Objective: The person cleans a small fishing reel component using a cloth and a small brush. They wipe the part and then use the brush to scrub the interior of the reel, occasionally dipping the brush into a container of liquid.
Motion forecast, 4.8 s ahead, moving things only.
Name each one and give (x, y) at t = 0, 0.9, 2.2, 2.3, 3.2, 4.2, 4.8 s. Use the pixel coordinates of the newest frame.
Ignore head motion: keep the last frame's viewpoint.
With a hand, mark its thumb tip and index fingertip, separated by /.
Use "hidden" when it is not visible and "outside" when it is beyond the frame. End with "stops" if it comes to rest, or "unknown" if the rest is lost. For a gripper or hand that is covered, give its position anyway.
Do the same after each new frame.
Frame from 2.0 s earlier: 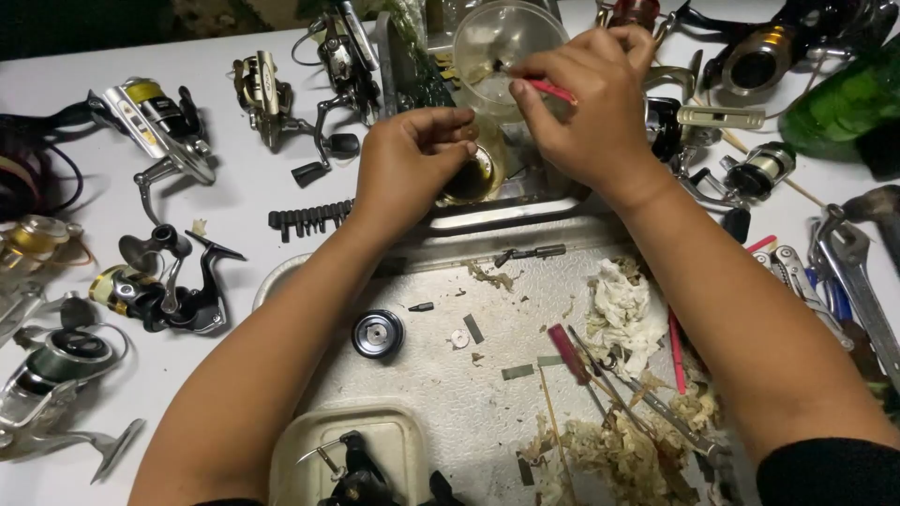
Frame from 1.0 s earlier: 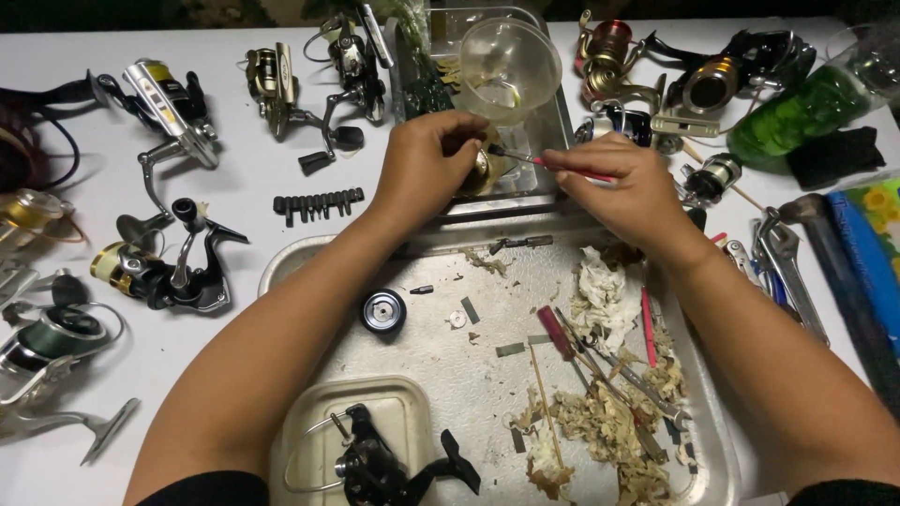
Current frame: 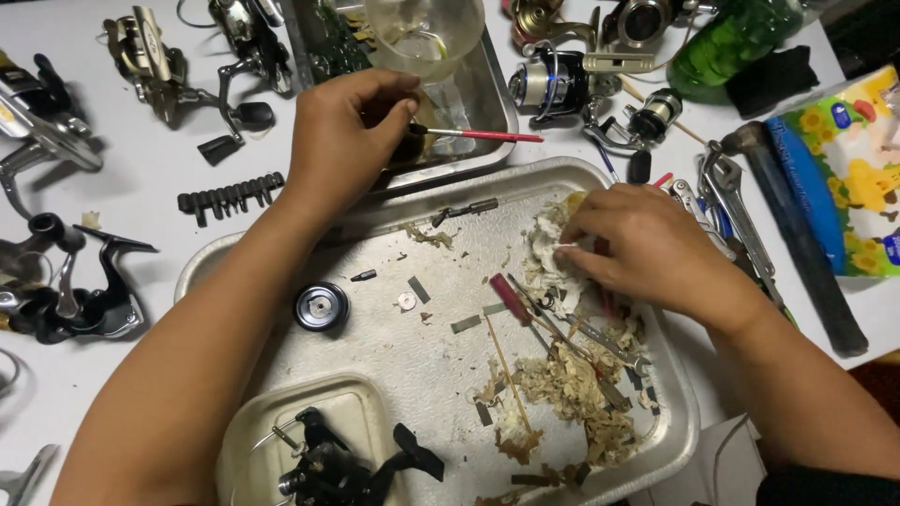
crumpled white tissue: (558, 257) (612, 369) (561, 340) stops
stained brownish tissue wad: (570, 214) (570, 214) (543, 242) (541, 238) (525, 179) (479, 175) (485, 162)
left hand: (414, 103)/(419, 84) (403, 91)/(404, 74) (394, 85)/(391, 72) (391, 82)/(388, 74) (396, 84)/(391, 68) (477, 163)/(475, 134) (488, 196)/(488, 144)
right hand: (559, 260)/(566, 248) (647, 405)/(591, 342) (556, 242)/(547, 218) (555, 242)/(551, 227) (540, 177)/(526, 165) (495, 173)/(486, 138) (492, 176)/(491, 144)

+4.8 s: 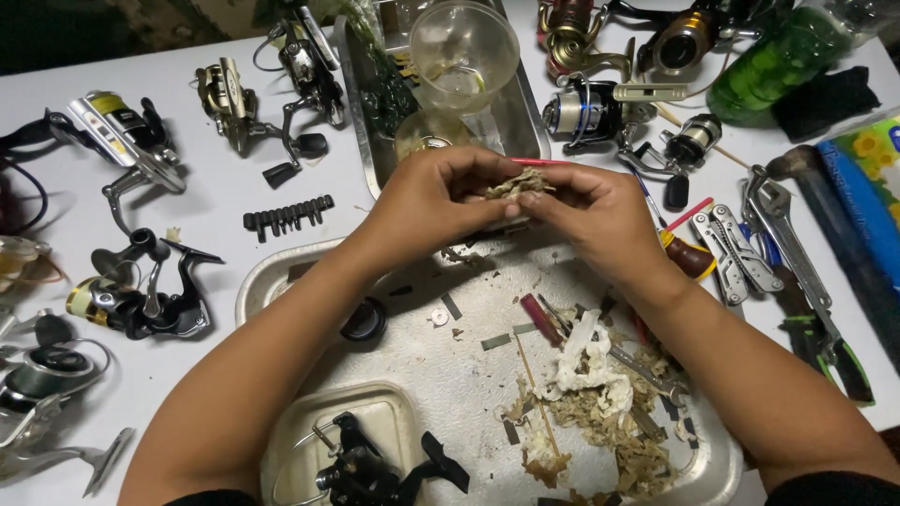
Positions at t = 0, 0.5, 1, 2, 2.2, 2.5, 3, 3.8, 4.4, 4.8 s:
stained brownish tissue wad: (515, 188) (521, 191) (525, 192) (518, 212) (514, 215) (515, 209) (519, 207) (519, 206) (515, 209) (505, 225)
left hand: (516, 220)/(517, 172) (509, 200)/(514, 183) (507, 200)/(515, 193) (509, 225)/(511, 214) (518, 228)/(522, 204) (504, 223)/(511, 212) (503, 212)/(509, 205) (489, 170)/(491, 177) (472, 150)/(490, 143) (499, 197)/(513, 168)
right hand: (522, 201)/(522, 171) (512, 212)/(515, 185) (525, 208)/(524, 181) (513, 209)/(513, 194) (523, 204)/(521, 202) (515, 212)/(513, 190) (511, 213)/(506, 198) (512, 216)/(510, 211) (519, 221)/(511, 221) (516, 218)/(511, 228)

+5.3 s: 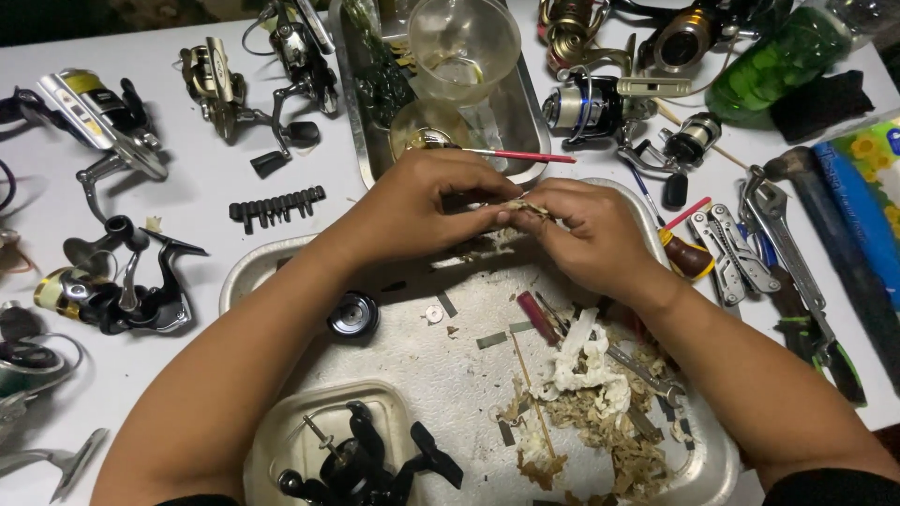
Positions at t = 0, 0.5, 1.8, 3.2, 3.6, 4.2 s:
stained brownish tissue wad: (517, 214) (513, 211) (521, 215) (503, 206) (508, 193) (493, 173)
left hand: (508, 216)/(516, 197) (497, 206)/(508, 196) (499, 211)/(507, 212) (490, 203)/(502, 187) (490, 197)/(497, 180) (486, 176)/(488, 152)
right hand: (511, 208)/(508, 218) (529, 201)/(503, 206) (534, 197)/(518, 214) (523, 202)/(521, 191) (544, 180)/(545, 176) (449, 276)/(436, 259)

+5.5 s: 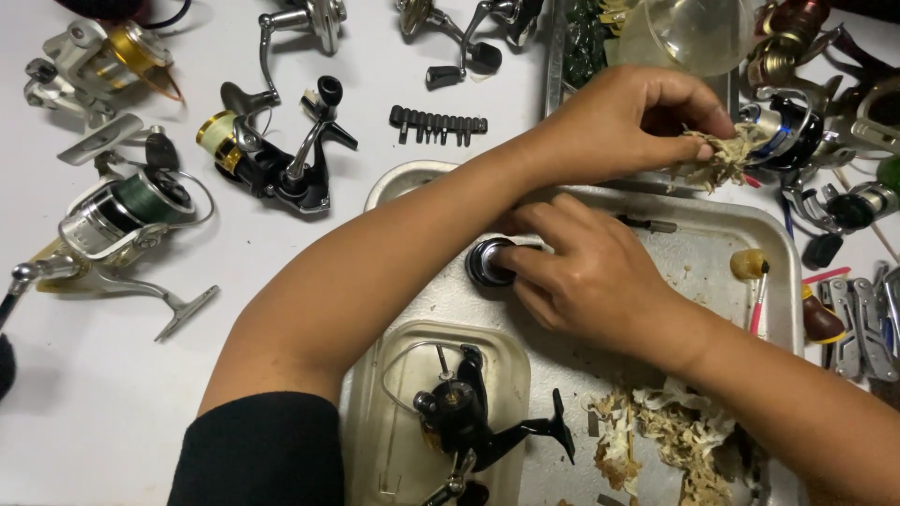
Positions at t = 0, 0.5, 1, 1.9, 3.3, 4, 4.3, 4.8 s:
stained brownish tissue wad: (717, 159) (720, 152) (721, 155) (719, 153) (793, 145) (782, 274) (743, 292) outside
small silver washer: hidden hidden (556, 283) (514, 252) (481, 260) stops
left hand: (711, 150)/(730, 132) (710, 145)/(732, 127) (711, 150)/(730, 129) (707, 146)/(728, 128) (788, 135)/(794, 109) (854, 172)/(842, 115) outside/(871, 102) (633, 318)/(732, 322)
right hand: (517, 263)/(504, 252) (583, 257)/(561, 251) (561, 291)/(560, 276) (529, 259)/(516, 246) (746, 195)/(815, 129) (773, 290)/(802, 265) (743, 302)/(745, 283) outside

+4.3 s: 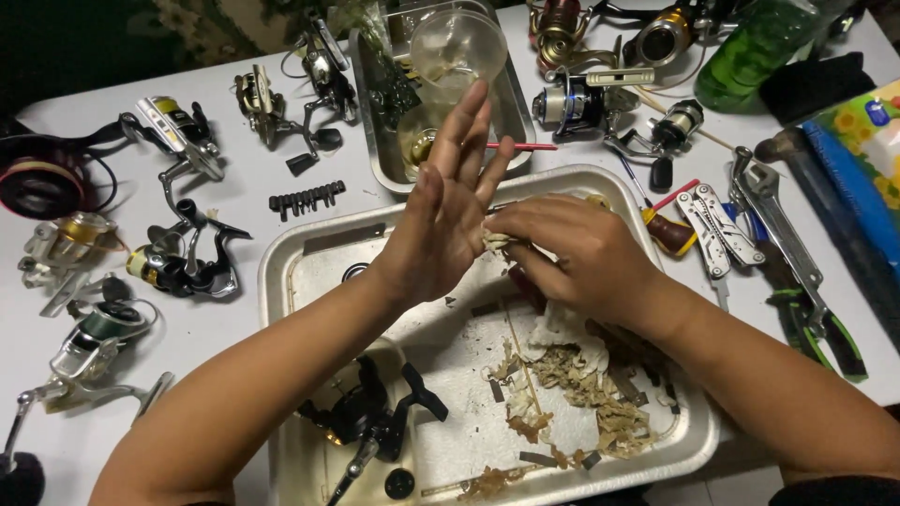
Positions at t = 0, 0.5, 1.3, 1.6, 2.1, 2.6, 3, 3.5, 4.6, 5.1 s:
stained brownish tissue wad: (498, 239) (594, 172) (451, 254) (510, 258) (488, 256) (516, 196) (485, 211) (488, 217) (472, 268) (522, 233)
left hand: (427, 169)/(468, 88) (488, 290)/(557, 265) (515, 269)/(530, 256) (470, 292)/(518, 291) (484, 299)/(541, 292) (517, 374)/(567, 360) (508, 388)/(566, 364) (501, 384)/(564, 378) (512, 314)/(570, 355) (470, 315)/(559, 352)
right hand: (508, 246)/(488, 232) (604, 183)/(596, 155) (472, 263)/(440, 249) (531, 264)/(504, 253) (520, 271)/(500, 256) (547, 202)/(524, 170) (496, 225)/(488, 207) (500, 222)/(489, 201) (484, 269)/(464, 269) (543, 236)/(520, 227)

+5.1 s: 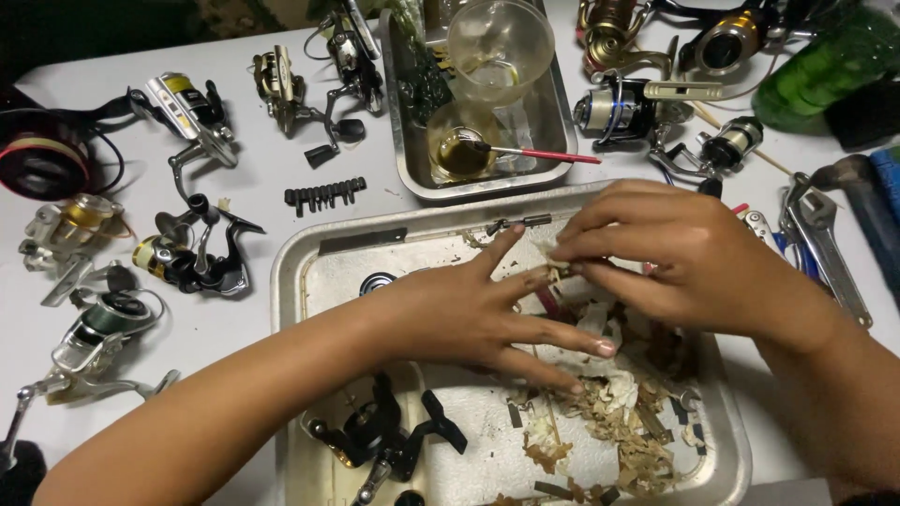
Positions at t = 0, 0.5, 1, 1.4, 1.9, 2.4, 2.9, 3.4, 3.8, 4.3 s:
stained brownish tissue wad: (557, 261) (510, 284) (512, 297) (534, 271) (539, 312) (543, 279) (548, 270) (547, 282) (503, 286) (505, 286)
left hand: (486, 332)/(583, 386) (493, 318)/(572, 323) (481, 336)/(546, 331) (495, 346)/(578, 331) (478, 299)/(549, 347) (484, 363)/(559, 345) (464, 329)/(554, 349) (486, 347)/(550, 353) (490, 421)/(512, 364) (495, 430)/(528, 358)
right hand: (580, 266)/(556, 255) (521, 292)/(508, 279) (524, 301)/(508, 293) (556, 279)/(539, 266) (571, 337)/(535, 318) (560, 299)/(540, 268) (561, 289)/(549, 268) (565, 296)/(542, 272) (532, 315)/(517, 310) (541, 327)/(523, 312)

